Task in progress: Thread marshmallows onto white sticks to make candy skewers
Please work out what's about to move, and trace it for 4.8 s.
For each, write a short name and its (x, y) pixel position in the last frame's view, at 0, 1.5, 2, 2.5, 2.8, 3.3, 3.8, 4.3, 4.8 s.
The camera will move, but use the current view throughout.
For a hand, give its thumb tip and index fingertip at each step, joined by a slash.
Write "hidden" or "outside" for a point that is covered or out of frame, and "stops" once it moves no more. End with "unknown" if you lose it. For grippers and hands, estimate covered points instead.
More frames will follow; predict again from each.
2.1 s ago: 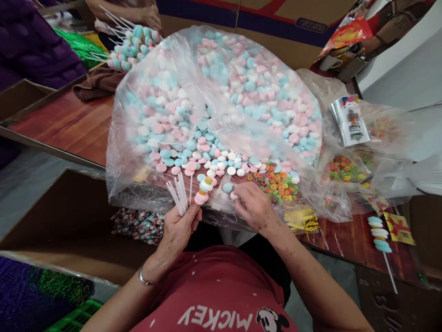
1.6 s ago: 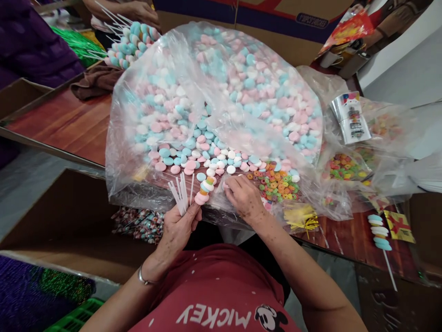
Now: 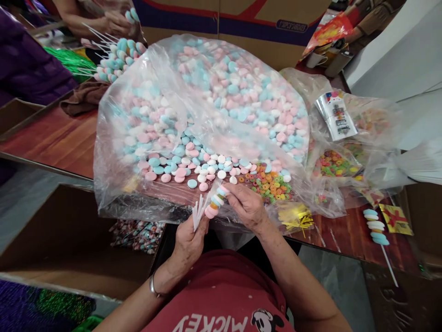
bundle of white sticks: (198, 214) (203, 211) (205, 220) (217, 221) (243, 222) (223, 210) (228, 210) (232, 212) (234, 214)
marshmallow skewer with pink ends: (217, 201) (229, 195) (233, 209) (246, 210) (292, 215) (380, 224) (363, 202) (364, 225) (359, 207)
marshmallow skewer with blue ends: (376, 227) (376, 227) (376, 227) (376, 227) (376, 227) (375, 218) (374, 210) (374, 232) (367, 213)
pink marshmallow: (225, 187) (237, 181) (250, 190) (266, 200) (305, 203) hidden hidden hidden hidden
blue marshmallow: (222, 192) (234, 186) (241, 203) (274, 206) (295, 207) hidden hidden hidden hidden
left hand: (210, 216)/(207, 229) (221, 217)/(221, 221) (230, 227)/(222, 222) (242, 230)/(233, 221) (265, 238)/(254, 232) (244, 225)/(237, 224) (250, 227)/(239, 225) (252, 229)/(238, 238) (254, 234)/(240, 239)
right hand: (229, 195)/(218, 185) (228, 198)/(223, 193) (251, 194)/(241, 187) (268, 207)/(259, 187) (296, 219)/(298, 197) (377, 231)/(387, 220) (368, 213)/(363, 198) (376, 241)/(363, 229) (358, 215)/(368, 203)

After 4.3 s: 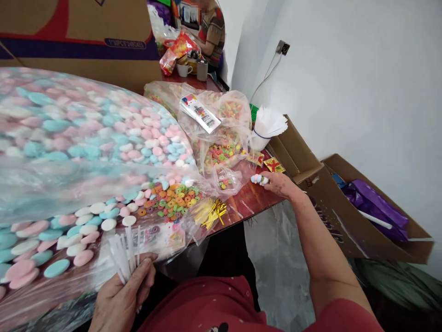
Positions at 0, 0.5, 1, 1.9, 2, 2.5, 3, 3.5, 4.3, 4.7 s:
bundle of white sticks: (123, 257) (127, 258) (123, 260) (118, 261) (118, 261) (104, 262) (100, 243) (146, 245) (19, 290) (7, 302)
marshmallow skewer with pink ends: (258, 179) (250, 168) (250, 169) (247, 172) stops
marshmallow skewer with blue ends: (264, 180) (255, 170) stops
white stick with pink and white marshmallows: hidden hidden hidden hidden hidden hidden hidden (160, 229) (75, 255) (64, 262)
left hand: (154, 257)/(153, 274) (159, 260)/(155, 274) (154, 261)/(153, 269) (151, 262)/(150, 271) (150, 261)/(149, 271) (134, 256)/(143, 255) (144, 238)/(143, 242) (163, 257)/(163, 285) (75, 275)/(87, 270) (61, 286)/(81, 280)
right hand: (267, 185)/(259, 182) (251, 175)/(253, 163) (253, 177)/(256, 168) (235, 168)/(230, 171) (230, 169)/(225, 173) (217, 186)/(217, 170) (109, 297)/(123, 243) (159, 242)/(162, 248) (135, 214)/(131, 217) (121, 213)/(121, 208)

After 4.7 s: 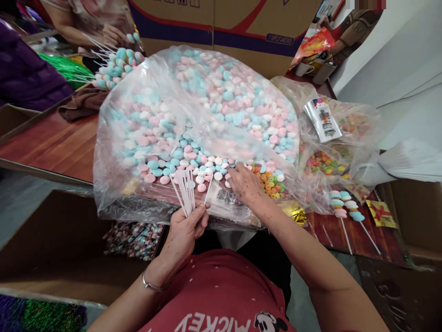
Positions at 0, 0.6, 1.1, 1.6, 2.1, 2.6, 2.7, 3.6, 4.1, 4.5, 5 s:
bundle of white sticks: (185, 195) (190, 194) (189, 197) (188, 198) (187, 196) (189, 198) (190, 199) (217, 204) (216, 208) (214, 210) (210, 214)
white stick with pink and white marshmallows: (208, 191) (212, 193) (212, 194) (210, 195) (209, 192) (211, 195) (212, 196) (230, 201) (228, 203) (229, 204) (225, 207)
pink marshmallow: hidden (237, 184) (227, 194) (232, 191) (238, 188) (240, 187) (241, 187) (246, 186) (238, 192) (237, 193) (229, 200)
white marshmallow: hidden (230, 192) (226, 197) (228, 198) (230, 198) (228, 199) (227, 199) (241, 189) (234, 195) (234, 195) (227, 202)
left hand: (207, 205)/(208, 207) (210, 205)/(210, 209) (208, 207)/(209, 210) (207, 207)/(209, 211) (206, 207)/(207, 210) (206, 208)/(207, 211) (206, 209)/(208, 211) (219, 214)/(216, 229) (216, 216)/(211, 231) (216, 220)/(217, 230) (215, 223)/(215, 235)
right hand: (231, 177)/(228, 173) (236, 185)/(232, 185) (229, 198)/(225, 199) (230, 195)/(225, 190) (238, 189)/(233, 189) (231, 200)/(225, 198) (230, 202)/(225, 197) (244, 188)/(245, 184) (238, 198)/(233, 190) (239, 200)/(233, 186) (233, 207)/(223, 196)

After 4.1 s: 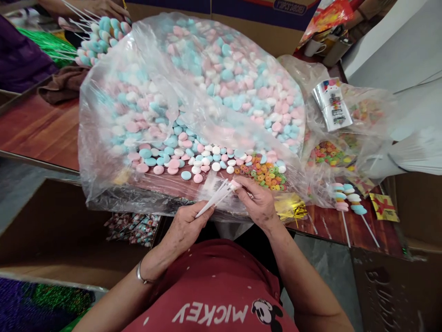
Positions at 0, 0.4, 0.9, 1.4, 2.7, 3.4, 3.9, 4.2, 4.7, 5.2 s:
bundle of white sticks: (213, 200) (211, 201) (206, 206) (198, 199) (191, 197) (195, 197) (209, 196) (207, 195) (193, 196) (197, 197)
white stick with pink and white marshmallows: (225, 195) (226, 196) (222, 199) (211, 201) (208, 195) (210, 196) (218, 196) (214, 196) (207, 195) (211, 197)
pink marshmallow: (235, 184) (235, 184) (226, 192) (212, 197) (209, 193) (211, 194) (219, 195) (215, 194) (209, 193) (212, 195)
white marshmallow: (232, 186) (231, 187) (224, 195) (210, 200) (206, 198) (208, 199) (216, 200) (212, 198) (205, 197) (209, 199)
white marshmallow: hidden hidden hidden hidden hidden (227, 182) (234, 178) (237, 174) (231, 180) (231, 180)
left hand: (212, 208)/(208, 223) (212, 212)/(213, 222) (212, 215)/(211, 227) (210, 206)/(209, 218) (203, 204)/(207, 211) (205, 205)/(204, 218) (210, 205)/(206, 220) (207, 204)/(204, 219) (203, 205)/(205, 211) (208, 207)/(206, 219)
right hand: (236, 190)/(230, 181) (237, 192)/(231, 177) (230, 200)/(220, 188) (219, 204)/(211, 189) (230, 179)/(226, 179) (233, 183)/(227, 185) (234, 179)/(238, 176) (234, 178)/(235, 176) (255, 171)/(251, 171) (254, 179)/(249, 177)

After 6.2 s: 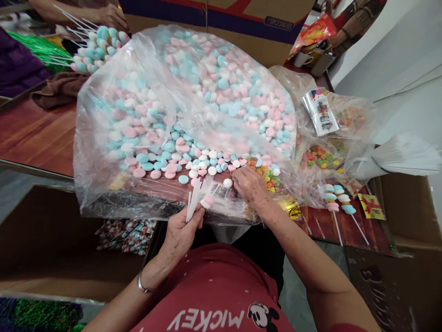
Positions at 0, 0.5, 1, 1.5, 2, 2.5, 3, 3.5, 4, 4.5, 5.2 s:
bundle of white sticks: (194, 201) (195, 201) (212, 202) (210, 202) (197, 202) (198, 201) (208, 203) (206, 204) (205, 206) (200, 204) (200, 199)
white stick with pink and white marshmallows: (207, 201) (207, 202) (219, 200) (218, 203) (209, 203) (209, 202) (217, 201) (216, 201) (215, 202) (212, 203) (218, 199)
pink marshmallow: (209, 199) (208, 200) (208, 201) (208, 202) (209, 203) (210, 201) (217, 204) (215, 205) (214, 205) (210, 205) (215, 202)
white marshmallow: (205, 204) (205, 204) (210, 206) (216, 207) (206, 207) (207, 205) (214, 207) (212, 208) (211, 208) (208, 208) (212, 206)
white marshmallow: (228, 183) (228, 183) (228, 183) (228, 183) (224, 184) (227, 184) (231, 186) (225, 190) (222, 192) (215, 199) (222, 192)
orange candy ring: hidden hidden (236, 185) (222, 199) (213, 198) (213, 197) (215, 198) stops
left hand: (201, 211)/(199, 226) (202, 212)/(199, 226) (212, 211)/(207, 227) (211, 212)/(205, 228) (203, 213)/(200, 227) (202, 211)/(200, 226) (209, 212)/(202, 229) (208, 213)/(202, 230) (207, 215)/(202, 231) (206, 213)/(207, 221) (212, 209)/(210, 223)
right hand: (235, 177)/(231, 178) (235, 180)/(232, 181) (236, 182)/(239, 181) (224, 200)/(218, 199) (227, 185)/(222, 178) (231, 186)/(227, 187) (231, 184)/(234, 182) (228, 193)/(221, 187) (227, 196)/(217, 189) (220, 204)/(208, 194) (240, 178)/(237, 179)

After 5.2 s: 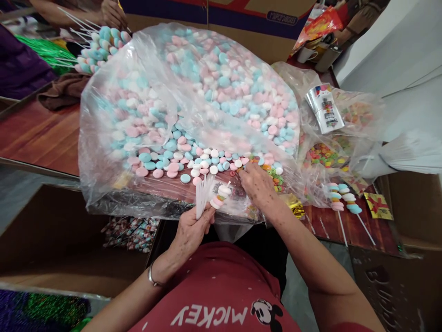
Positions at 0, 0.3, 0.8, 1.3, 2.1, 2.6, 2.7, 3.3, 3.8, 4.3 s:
bundle of white sticks: (202, 197) (202, 198) (204, 200) (207, 202) (211, 202) (207, 198) (210, 197) (209, 197) (204, 196) (172, 192)
white stick with pink and white marshmallows: (220, 197) (218, 197) (219, 199) (222, 200) (224, 200) (224, 200) (228, 200) (236, 199) (221, 196) (196, 186)
pink marshmallow: (217, 201) (215, 201) (217, 203) (219, 204) (222, 203) (220, 203) (224, 202) (229, 203) (218, 201) (193, 192)
white marshmallow: (214, 205) (213, 205) (214, 206) (216, 208) (219, 206) (218, 206) (222, 205) (227, 207) (216, 205) (192, 197)
white marshmallow: (224, 191) (222, 191) (223, 193) (227, 194) (228, 195) (224, 197) (228, 196) (233, 194) (224, 190) (197, 180)
orange candy ring: (220, 197) (219, 197) (220, 199) (223, 201) (225, 199) (227, 200) (228, 200) (231, 200) (222, 197) (196, 188)
green candy ring: hidden hidden hidden (244, 183) (233, 190) (235, 193) (235, 193) (247, 190) (227, 184) (199, 175)
left hand: (213, 208)/(211, 222) (211, 209)/(207, 226) (211, 211)/(207, 227) (213, 212)/(209, 227) (215, 211)/(211, 227) (221, 208)/(214, 223) (226, 207)/(218, 221) (234, 210)/(222, 221) (218, 206)/(214, 223) (193, 199)/(194, 210)
right hand: (241, 176)/(239, 177) (253, 174)/(250, 174) (245, 185)/(243, 188) (245, 186)/(241, 186) (234, 193)/(228, 189) (236, 198)/(224, 193) (240, 196)/(228, 190) (250, 199)/(244, 180) (241, 198)/(231, 188) (245, 177)/(236, 172)

